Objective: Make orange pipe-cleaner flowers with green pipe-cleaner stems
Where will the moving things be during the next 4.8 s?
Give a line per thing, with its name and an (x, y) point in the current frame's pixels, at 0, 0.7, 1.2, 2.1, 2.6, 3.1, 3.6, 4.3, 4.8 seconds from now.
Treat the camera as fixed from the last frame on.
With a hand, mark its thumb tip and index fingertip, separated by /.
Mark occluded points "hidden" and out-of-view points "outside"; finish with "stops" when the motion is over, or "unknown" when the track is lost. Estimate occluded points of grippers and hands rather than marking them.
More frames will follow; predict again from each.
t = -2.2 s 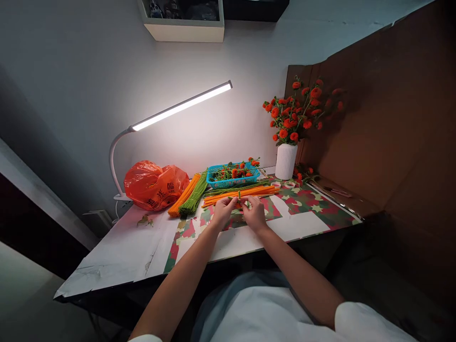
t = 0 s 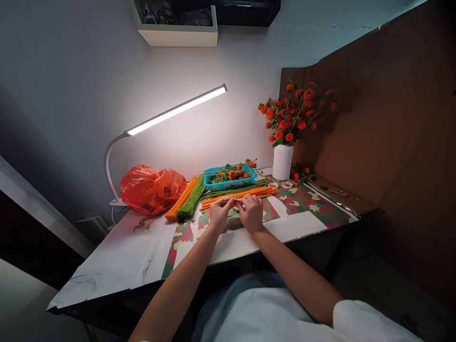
left hand: (235, 199)/(235, 198) (238, 202)/(238, 201) (238, 206)/(240, 207) (237, 204)/(233, 209) (237, 202)/(233, 206) (237, 201)/(235, 208) (236, 203)/(235, 208) (234, 201)/(233, 205) (234, 198)/(232, 203)

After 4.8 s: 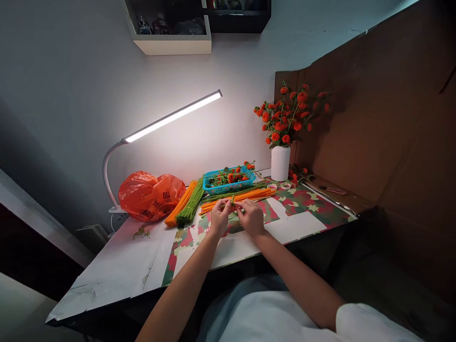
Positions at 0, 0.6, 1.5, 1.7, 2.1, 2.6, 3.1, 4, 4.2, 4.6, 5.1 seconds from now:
left hand: (233, 201)/(231, 206) (233, 202)/(233, 205) (235, 203)/(234, 208) (236, 204)/(233, 209) (238, 204)/(238, 210) (237, 205)/(238, 212) (235, 203)/(234, 208) (235, 202)/(233, 209) (234, 202)/(234, 207) (239, 205)/(235, 207) (241, 212)/(236, 209)
right hand: (237, 206)/(233, 204) (239, 207)/(235, 205) (241, 205)/(237, 207) (240, 205)/(236, 207) (239, 204)/(242, 209) (236, 208)/(240, 210) (239, 204)/(241, 206) (238, 206)/(237, 210) (237, 207)/(236, 209) (239, 204)/(239, 208) (236, 208)/(236, 211)

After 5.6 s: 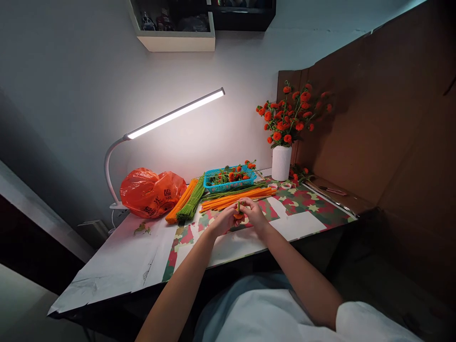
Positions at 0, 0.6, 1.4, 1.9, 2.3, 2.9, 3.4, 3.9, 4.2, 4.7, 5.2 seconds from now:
green pipe-cleaner flower piece: (239, 211) (235, 206) (238, 208) (232, 205) (233, 204) (238, 203) stops
left hand: (240, 213)/(241, 210) (236, 204)/(237, 208) (239, 214)/(244, 212) (232, 203)/(234, 203) (234, 203)/(236, 204) (239, 204)/(238, 204) (242, 206)/(238, 203) (240, 209)/(239, 203) (240, 205)/(238, 205) (237, 202)/(233, 204) (239, 204)/(237, 202)
right hand: (238, 204)/(236, 206) (238, 204)/(238, 207) (239, 205)/(238, 207) (237, 206)/(232, 206) (238, 205)/(236, 205) (241, 202)/(242, 201) (243, 206)/(240, 206) (243, 208)/(242, 211) (243, 208)/(243, 213) (238, 208)/(234, 207) (238, 201)/(238, 208)

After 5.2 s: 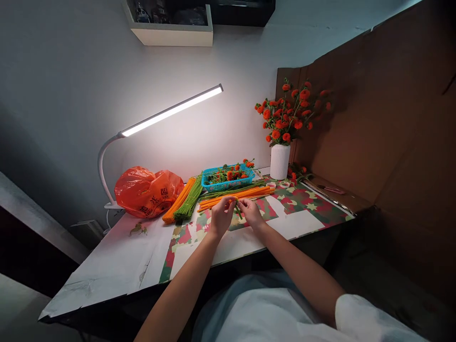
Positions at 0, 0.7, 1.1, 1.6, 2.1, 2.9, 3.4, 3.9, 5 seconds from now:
left hand: (238, 203)/(236, 201) (236, 201)/(234, 205) (236, 201)/(233, 203) (234, 201)/(233, 197) (239, 205)/(239, 204) (235, 206)/(236, 209) (236, 204)/(233, 207) (235, 207)/(234, 209) (236, 209)/(232, 212)
right hand: (237, 200)/(237, 207) (238, 205)/(233, 205) (238, 204)/(236, 207) (236, 202)/(238, 208) (241, 200)/(240, 202) (239, 204)/(239, 208) (236, 204)/(237, 207) (236, 206)/(236, 204) (238, 210)/(238, 212)

